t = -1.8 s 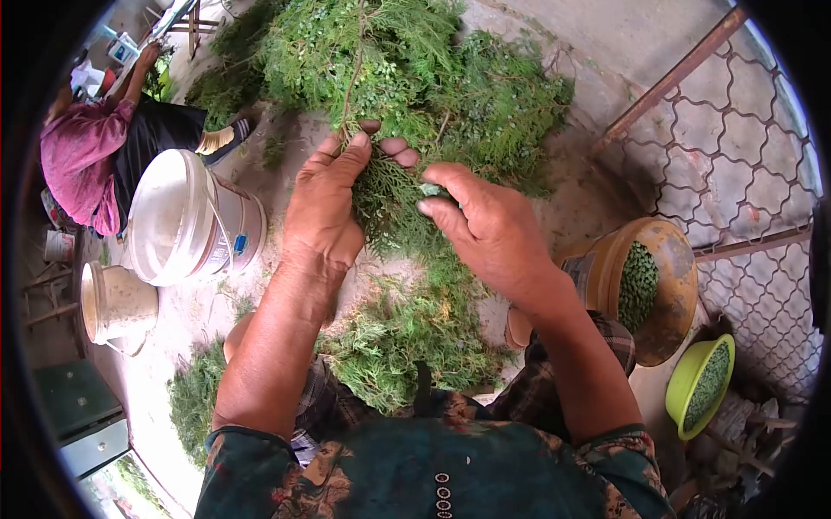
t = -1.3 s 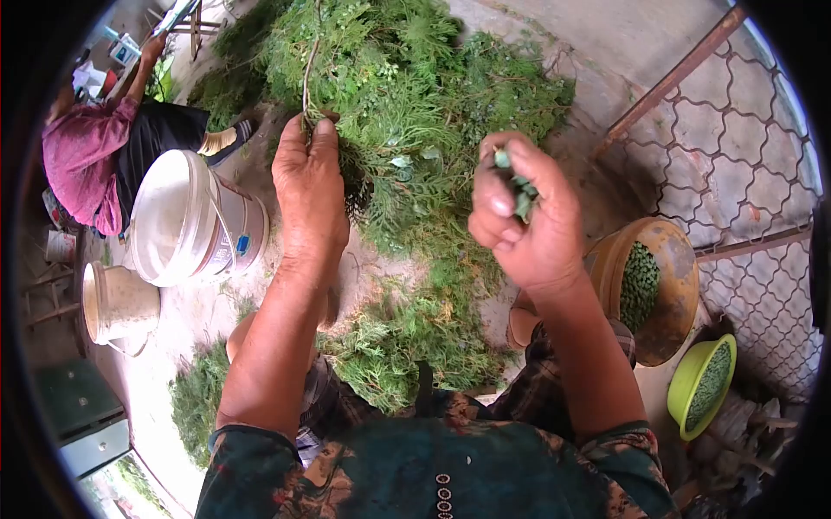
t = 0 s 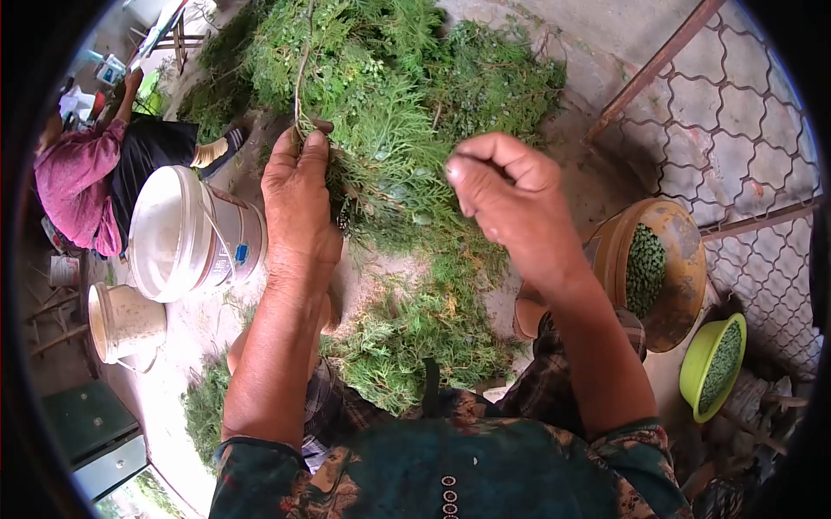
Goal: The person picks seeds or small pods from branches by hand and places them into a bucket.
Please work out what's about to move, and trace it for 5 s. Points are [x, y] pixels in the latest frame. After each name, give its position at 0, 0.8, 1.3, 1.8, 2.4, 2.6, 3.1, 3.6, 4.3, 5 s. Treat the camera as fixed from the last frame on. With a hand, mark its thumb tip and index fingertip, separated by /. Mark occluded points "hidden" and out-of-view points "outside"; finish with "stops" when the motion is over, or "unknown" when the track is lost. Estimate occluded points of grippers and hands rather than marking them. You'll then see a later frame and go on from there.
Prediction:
forked cypress branch with pod clusters: [348, 158] [324, 163] [365, 182] [368, 189] [334, 175] [339, 189] [365, 193] [436, 171] [407, 189] [389, 193]
handful of green seed pods: [493, 171] [526, 181] [446, 196] [447, 210] [492, 226] [460, 225] [449, 240] [474, 200] [625, 180] hidden
left hand: [317, 133]/[326, 119] [306, 125]/[323, 119] [361, 134]/[376, 131] [364, 131]/[380, 129] [312, 128]/[328, 124] [342, 128]/[363, 128] [351, 129]/[364, 128] [455, 188]/[442, 159] [362, 139]/[375, 160] [343, 124]/[369, 133]
right hand: [457, 164]/[458, 175] [532, 133]/[519, 148] [406, 207]/[404, 185] [401, 212]/[402, 187] [473, 171]/[455, 189] [449, 164]/[434, 194] [429, 187]/[421, 208] [473, 142]/[458, 153] [647, 128]/[621, 135] [455, 228]/[450, 153]

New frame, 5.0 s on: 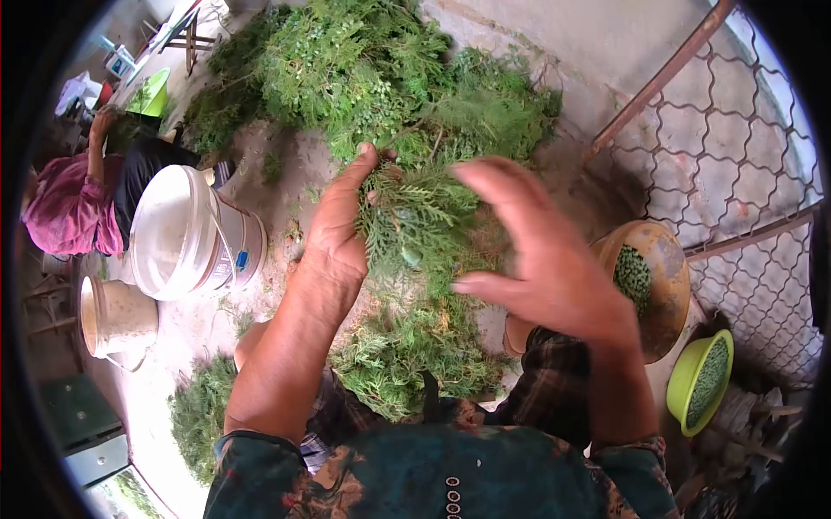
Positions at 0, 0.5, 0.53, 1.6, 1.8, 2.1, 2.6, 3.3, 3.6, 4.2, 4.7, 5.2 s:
forked cypress branch with pod clusters: [405, 208] [432, 179] [433, 179] [408, 180] [424, 169] [416, 161] [411, 164] [404, 172] [420, 171] [408, 169] [419, 178] [418, 181]
left hand: [370, 142]/[390, 152] [395, 168]/[384, 155] [401, 169]/[394, 157] [391, 168]/[391, 177] [393, 167]/[402, 176] [384, 159]/[375, 164] [406, 170]/[401, 186] [390, 164]/[387, 177] [404, 173]/[398, 185] [379, 156]/[381, 158] [401, 167]/[402, 172] [398, 167]/[399, 161]
right hand: [469, 237]/[469, 176] [459, 165]/[453, 164] [458, 165]/[454, 165] unknown

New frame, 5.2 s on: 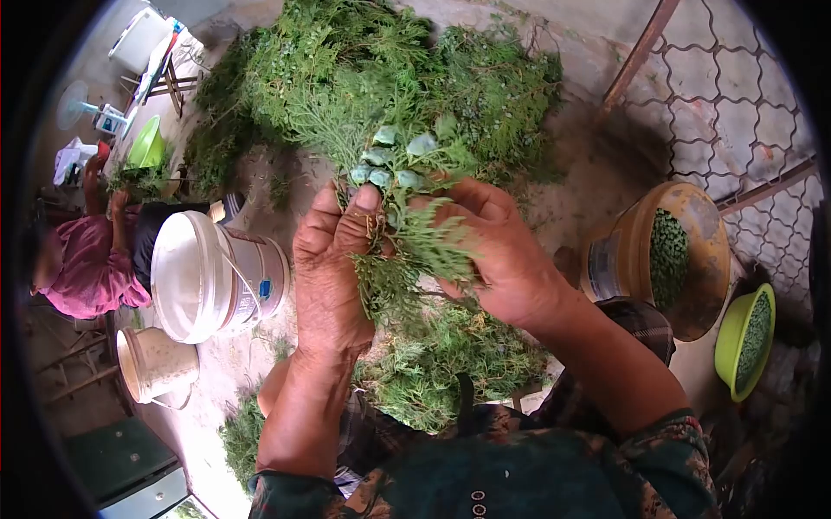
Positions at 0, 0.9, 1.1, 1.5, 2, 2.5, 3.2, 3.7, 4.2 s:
forked cypress branch with pod clusters: [393, 201] [412, 231] [379, 243] [411, 205] [418, 205] [407, 203] [415, 208] [418, 202] [432, 218]
large handful of green seed pods: hidden hidden [524, 228] hidden hidden hidden [503, 237] hidden hidden
left hand: [365, 191]/[368, 181] [347, 196]/[362, 180] [315, 213]/[347, 192] [395, 190]/[387, 179] [399, 192]/[398, 180] [383, 198]/[382, 187] [397, 199]/[398, 195] [413, 204]/[409, 198] [427, 217]/[432, 221]
right hand: [424, 205]/[408, 202] [461, 217]/[472, 244] [500, 194]/[505, 217] [481, 212]/[480, 233] [452, 251]/[435, 233] [445, 253]/[435, 254] [485, 191]/[464, 204] [479, 176]/[481, 205] [441, 220]/[460, 191]

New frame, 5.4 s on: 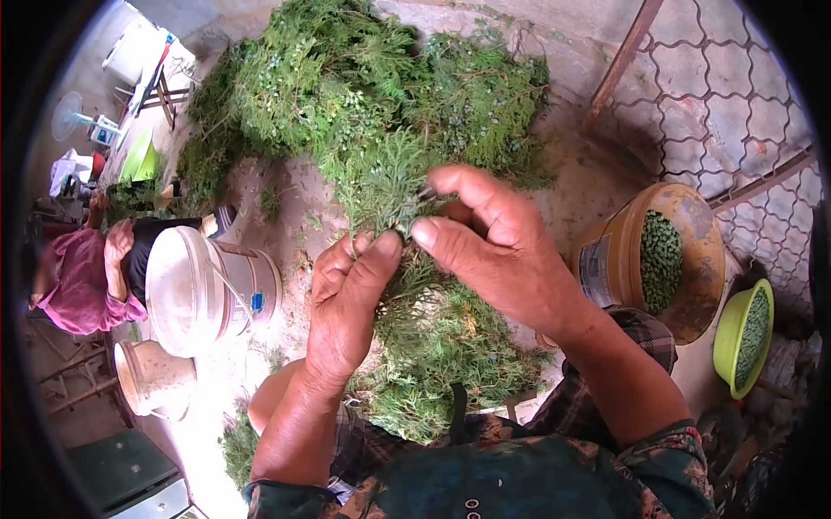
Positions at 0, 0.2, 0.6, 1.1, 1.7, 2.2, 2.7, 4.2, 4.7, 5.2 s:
forked cypress branch with pod clusters: [392, 221] [393, 219] [387, 223] [376, 233] [389, 235] [378, 233] [394, 237] [359, 236] [366, 240] [375, 241]
large handful of green seed pods: hidden [455, 227] [470, 226] [491, 225] [446, 249] hidden hidden [464, 233] [470, 223] [444, 233]
left hand: [391, 236]/[397, 260] [393, 237]/[406, 239] [391, 244]/[399, 216] [351, 225]/[352, 241] [366, 224]/[385, 225] [354, 219]/[366, 227] [378, 234]/[375, 257] [317, 217]/[354, 217] [354, 215]/[371, 207] [420, 232]/[402, 212]
right hand: [429, 223]/[430, 204] [422, 243]/[433, 230] [415, 243]/[429, 237] [493, 156]/[462, 206] [414, 263]/[415, 228] [424, 254]/[413, 223] [419, 263]/[424, 232] [460, 193]/[418, 198] [480, 174]/[428, 189] [435, 222]/[415, 207]

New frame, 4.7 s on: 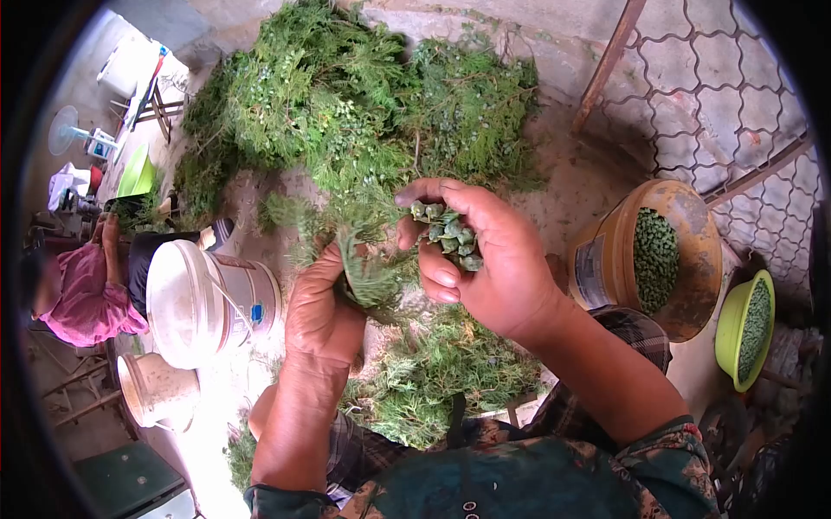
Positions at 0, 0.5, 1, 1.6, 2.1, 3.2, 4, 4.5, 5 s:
forked cypress branch with pod clusters: [353, 253] [360, 254] [359, 256] [373, 254] [396, 264] [409, 261] [373, 254] [356, 253] [348, 261]
large handful of green seed pods: [451, 234] [426, 244] [428, 259] [495, 202] [462, 232] [513, 218] [572, 169] [442, 229] [420, 253]
left hand: [340, 229]/[357, 220] [403, 244]/[385, 224] [382, 244]/[375, 227] [365, 259]/[379, 241] [384, 265]/[387, 227] [384, 300]/[409, 251] [367, 252]/[345, 226] [350, 236]/[351, 243] [357, 249]/[355, 238]
right hand: [459, 185]/[408, 202] [416, 234]/[397, 219] [409, 223]/[402, 229] [492, 147]/[479, 160] [443, 176]/[435, 176] [513, 145]/[482, 182] [573, 119]/[550, 121] [400, 234]/[397, 234] [386, 256]/[380, 222]

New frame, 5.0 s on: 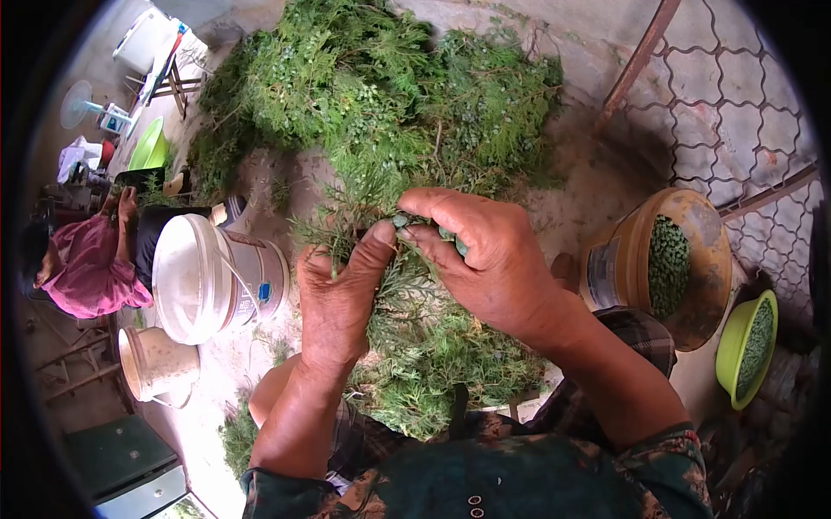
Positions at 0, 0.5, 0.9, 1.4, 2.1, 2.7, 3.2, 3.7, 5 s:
forked cypress branch with pod clusters: [374, 240] [380, 236] [277, 253] [251, 255] [155, 292] hidden hidden hidden hidden
cypress branch with long bare stem: hidden hidden hidden hidden [473, 223] [473, 223] [474, 210] [440, 148] [339, 188]
large handful of green seed pods: [451, 237] [466, 220] [539, 200] [628, 177] hidden hidden hidden hidden hidden
left hand: [385, 229]/[382, 218] [394, 232]/[399, 236] [253, 208]/[277, 191] [238, 201]/[234, 189] [145, 297]/[158, 285] [350, 266]/[347, 264] [473, 252]/[477, 244] [416, 140]/[411, 143] [343, 167]/[337, 162]
right hand: [415, 238]/[412, 202] [427, 223]/[424, 208] [555, 138]/[512, 156] [653, 109]/[613, 131] [676, 252]/[679, 238] [566, 263]/[568, 235] [582, 297]/[576, 270] [570, 253]/[568, 249] [386, 223]/[396, 206]

